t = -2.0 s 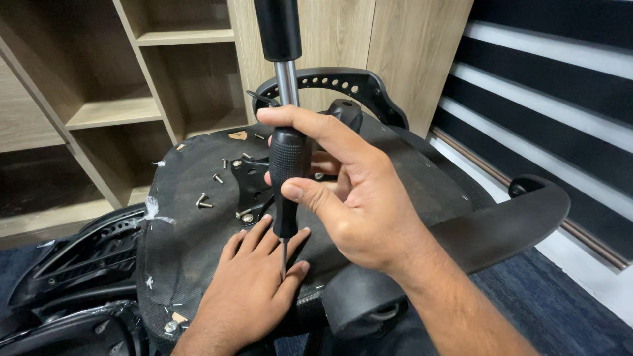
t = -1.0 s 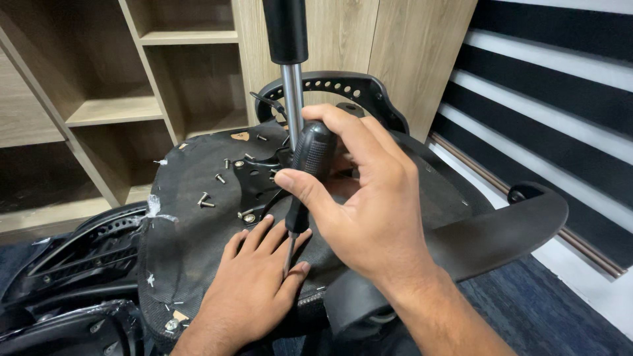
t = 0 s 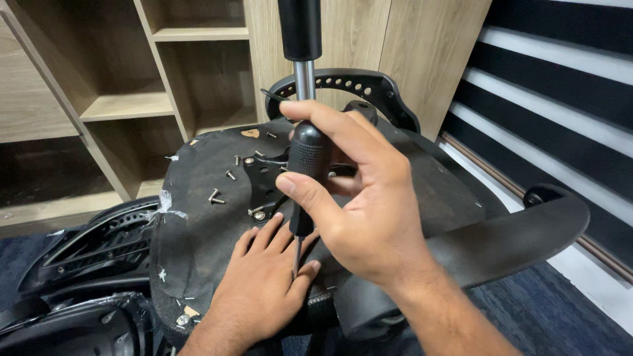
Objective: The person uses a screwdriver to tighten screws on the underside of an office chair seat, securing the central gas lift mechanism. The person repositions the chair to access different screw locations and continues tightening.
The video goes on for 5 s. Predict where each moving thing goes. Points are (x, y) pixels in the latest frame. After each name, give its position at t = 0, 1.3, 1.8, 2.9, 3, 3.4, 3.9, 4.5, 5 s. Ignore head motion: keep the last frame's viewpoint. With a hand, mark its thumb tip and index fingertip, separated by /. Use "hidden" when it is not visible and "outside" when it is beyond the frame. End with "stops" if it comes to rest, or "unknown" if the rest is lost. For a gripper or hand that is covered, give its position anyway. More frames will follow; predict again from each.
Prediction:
left hand: (314, 268)/(313, 227) (316, 267)/(314, 228) (312, 266)/(312, 226) (317, 262)/(313, 225) (315, 262)/(313, 225) (313, 261)/(311, 225) (311, 261)/(313, 225) (310, 261)/(311, 225) (310, 261)/(299, 230)
right hand: (275, 179)/(282, 105) (285, 175)/(312, 111) (301, 180)/(295, 115) (303, 174)/(295, 107) (301, 173)/(287, 109) (283, 176)/(286, 105) (294, 180)/(300, 117) (293, 180)/(286, 116) (297, 173)/(297, 108)

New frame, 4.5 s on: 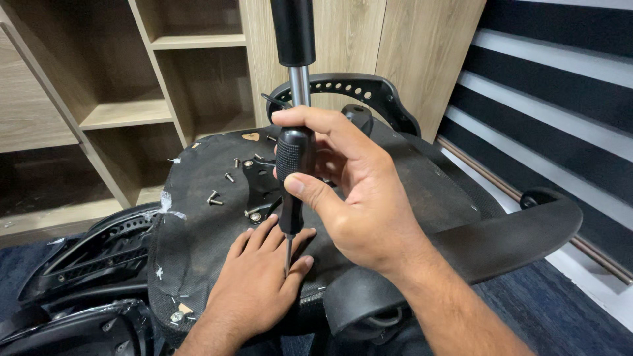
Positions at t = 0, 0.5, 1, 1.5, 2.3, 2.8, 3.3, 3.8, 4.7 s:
black-handled screwdriver: (294, 178) (302, 175) (298, 177) (307, 174) stops
left hand: (308, 263)/(310, 228) (309, 263)/(298, 232) (310, 262)/(299, 226) (309, 261)/(292, 226) (310, 258)/(294, 233) (312, 258)/(298, 221) stops
right hand: (288, 182)/(279, 119) (291, 175)/(291, 112) (300, 179)/(291, 109) (285, 170)/(289, 100) (298, 177)/(296, 99) (285, 177)/(297, 110) (302, 165)/(305, 99) (300, 170)/(301, 102) (306, 179)/(305, 103)

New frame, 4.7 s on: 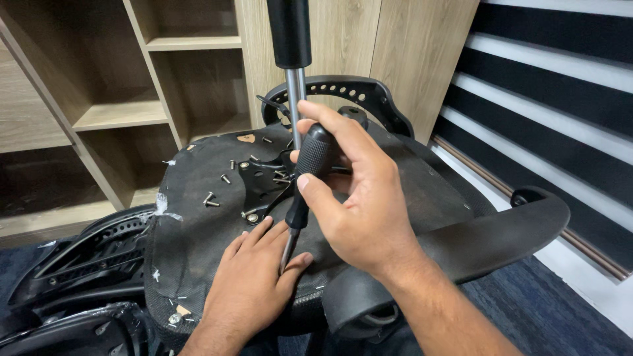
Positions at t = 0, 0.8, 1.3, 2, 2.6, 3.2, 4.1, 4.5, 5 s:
black-handled screwdriver: (308, 178) (308, 180) (297, 178) (296, 177) (303, 176) (294, 181) (304, 182) (290, 179) (290, 178)
right hand: (302, 181)/(301, 106) (279, 184)/(293, 111) (286, 186)/(288, 112) (287, 190)/(285, 113) (286, 183)/(289, 100) (291, 197)/(283, 105) (275, 195)/(284, 131) (291, 191)/(285, 112) (276, 184)/(283, 105)

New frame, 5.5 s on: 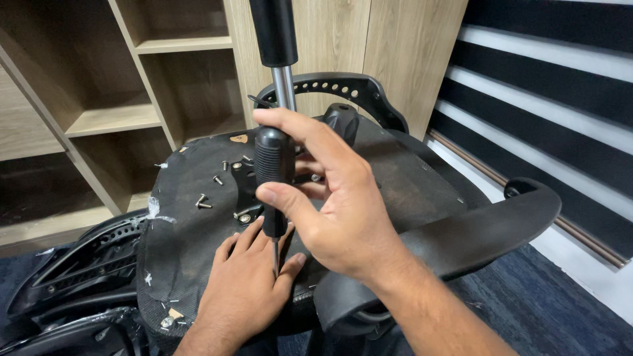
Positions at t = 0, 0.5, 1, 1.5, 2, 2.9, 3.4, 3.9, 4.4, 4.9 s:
black-handled screwdriver: (274, 180) (279, 179) (267, 183) (255, 187) (239, 192) (243, 187) (254, 183) (242, 182) (246, 184) (247, 183)
left hand: (299, 260)/(287, 226) (298, 262)/(280, 231) (291, 264)/(289, 219) (281, 262)/(281, 222) (271, 262)/(268, 239) (274, 259)/(279, 226) stops
right hand: (260, 191)/(262, 118) (259, 185)/(270, 112) (267, 200)/(250, 127) (258, 204)/(231, 132) (234, 208)/(202, 117) (229, 182)/(207, 129) (223, 175)/(238, 130) (242, 176)/(214, 109) (252, 176)/(222, 121) (239, 177)/(229, 117)

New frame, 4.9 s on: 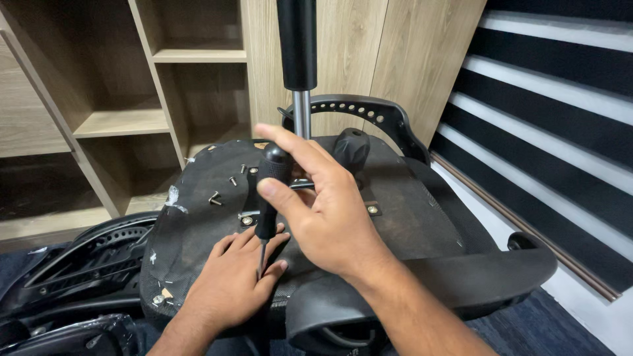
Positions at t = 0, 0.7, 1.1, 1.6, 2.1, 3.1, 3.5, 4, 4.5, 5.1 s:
black-handled screwdriver: (270, 194) (277, 192) (275, 197) (282, 197) (292, 194) (381, 187) (379, 192) (360, 189) (355, 181) (358, 183)
left hand: (281, 268)/(282, 237) (284, 257)/(273, 243) (283, 263)/(288, 235) (287, 266)/(282, 240) (285, 265)/(287, 233) (327, 291)/(338, 278) (327, 285)/(338, 273) (326, 282)/(333, 271) (323, 278)/(330, 264) (327, 278)/(335, 262)
right hand: (264, 188)/(258, 132) (274, 187)/(266, 125) (259, 202)/(256, 145) (260, 202)/(265, 147) (274, 196)/(280, 153) (384, 175)/(382, 129) (382, 184)/(375, 138) (359, 187)/(344, 132) (346, 163)/(341, 118) (351, 176)/(350, 130)

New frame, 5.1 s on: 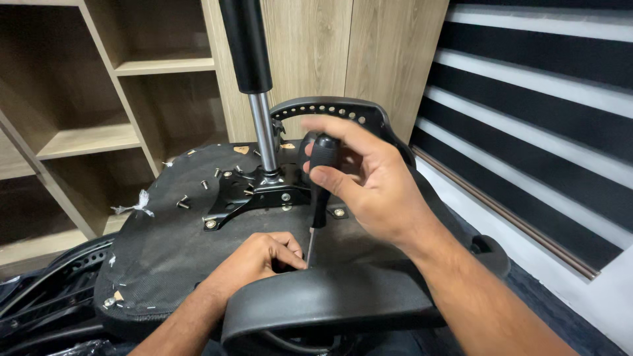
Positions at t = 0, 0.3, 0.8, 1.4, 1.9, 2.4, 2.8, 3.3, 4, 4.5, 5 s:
right hand: (312, 178)/(309, 130) (309, 189)/(312, 138) (304, 186)/(304, 128) (306, 192)/(311, 137) (316, 178)/(308, 126) (317, 186)/(312, 128) (319, 185)/(310, 128) (312, 191)/(307, 136) (304, 190)/(304, 125) (314, 189)/(308, 130) (313, 192)/(309, 131)

